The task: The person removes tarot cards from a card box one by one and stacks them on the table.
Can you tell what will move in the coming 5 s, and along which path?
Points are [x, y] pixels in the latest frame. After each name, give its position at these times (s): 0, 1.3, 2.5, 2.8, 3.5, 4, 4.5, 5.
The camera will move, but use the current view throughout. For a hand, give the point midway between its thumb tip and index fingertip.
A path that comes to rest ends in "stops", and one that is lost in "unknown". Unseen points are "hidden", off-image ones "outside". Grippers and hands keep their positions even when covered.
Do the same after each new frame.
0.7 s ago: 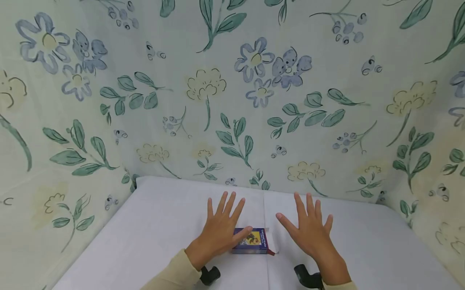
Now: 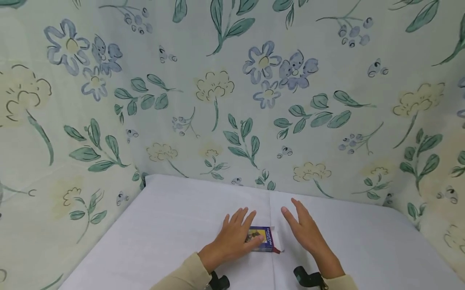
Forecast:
blue tarot card box: [256, 238] [258, 238] [256, 233] [255, 231] [253, 229] [252, 228] stops
left hand: [263, 224] [265, 239] [261, 235] [259, 232] [259, 231] [260, 228] stops
right hand: [292, 205] [298, 212] [298, 213] [298, 213] [298, 213] [292, 195] [280, 198] [273, 207]

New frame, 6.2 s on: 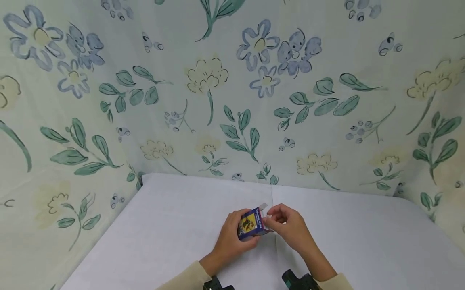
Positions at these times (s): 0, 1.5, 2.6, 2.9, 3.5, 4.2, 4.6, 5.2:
white tarot card with red figure: hidden [266, 218] [267, 218] [270, 217] [273, 216] [278, 213] [281, 211] [288, 208]
right hand: [270, 217] [274, 218] [282, 213] [286, 211] [292, 208] [297, 205] [302, 203] [310, 199]

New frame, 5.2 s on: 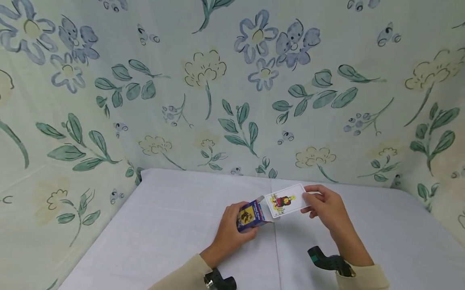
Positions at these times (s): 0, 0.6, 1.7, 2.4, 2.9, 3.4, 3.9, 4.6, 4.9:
white tarot card with red figure: [287, 201] [292, 198] [297, 197] [301, 199] [302, 201] [303, 207] [304, 211] [304, 218] [304, 220]
right hand: [308, 191] [314, 189] [317, 193] [318, 191] [319, 192] [319, 196] [318, 197] [313, 204] [313, 206]

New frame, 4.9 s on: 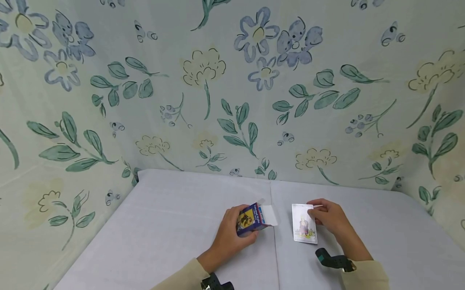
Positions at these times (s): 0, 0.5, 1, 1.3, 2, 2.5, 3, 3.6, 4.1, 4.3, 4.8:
white tarot card with red figure: [304, 223] [309, 227] [308, 232] [307, 232] [307, 232] [306, 231] [306, 232] [305, 231] [305, 237] stops
right hand: [313, 209] [317, 214] [315, 217] [316, 218] [316, 220] [315, 220] [314, 220] [314, 217] [311, 214] [308, 210] [301, 203]

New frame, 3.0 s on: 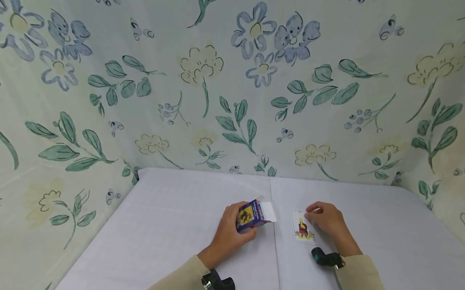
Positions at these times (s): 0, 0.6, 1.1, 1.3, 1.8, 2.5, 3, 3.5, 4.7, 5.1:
right hand: [313, 216] [314, 213] [311, 209] [307, 205] [301, 199] [290, 197] [277, 200] [272, 209] stops

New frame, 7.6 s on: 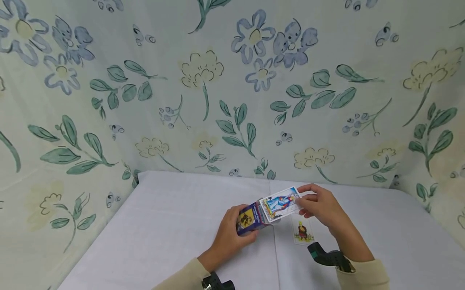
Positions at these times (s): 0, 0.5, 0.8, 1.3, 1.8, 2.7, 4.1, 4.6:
tarot card with blue-robed figure: [282, 204] [288, 203] [290, 204] [292, 203] [299, 201] [302, 207] [305, 213] [304, 217]
right hand: [301, 196] [306, 194] [307, 194] [309, 194] [314, 189] [315, 189] [314, 196] [313, 201]

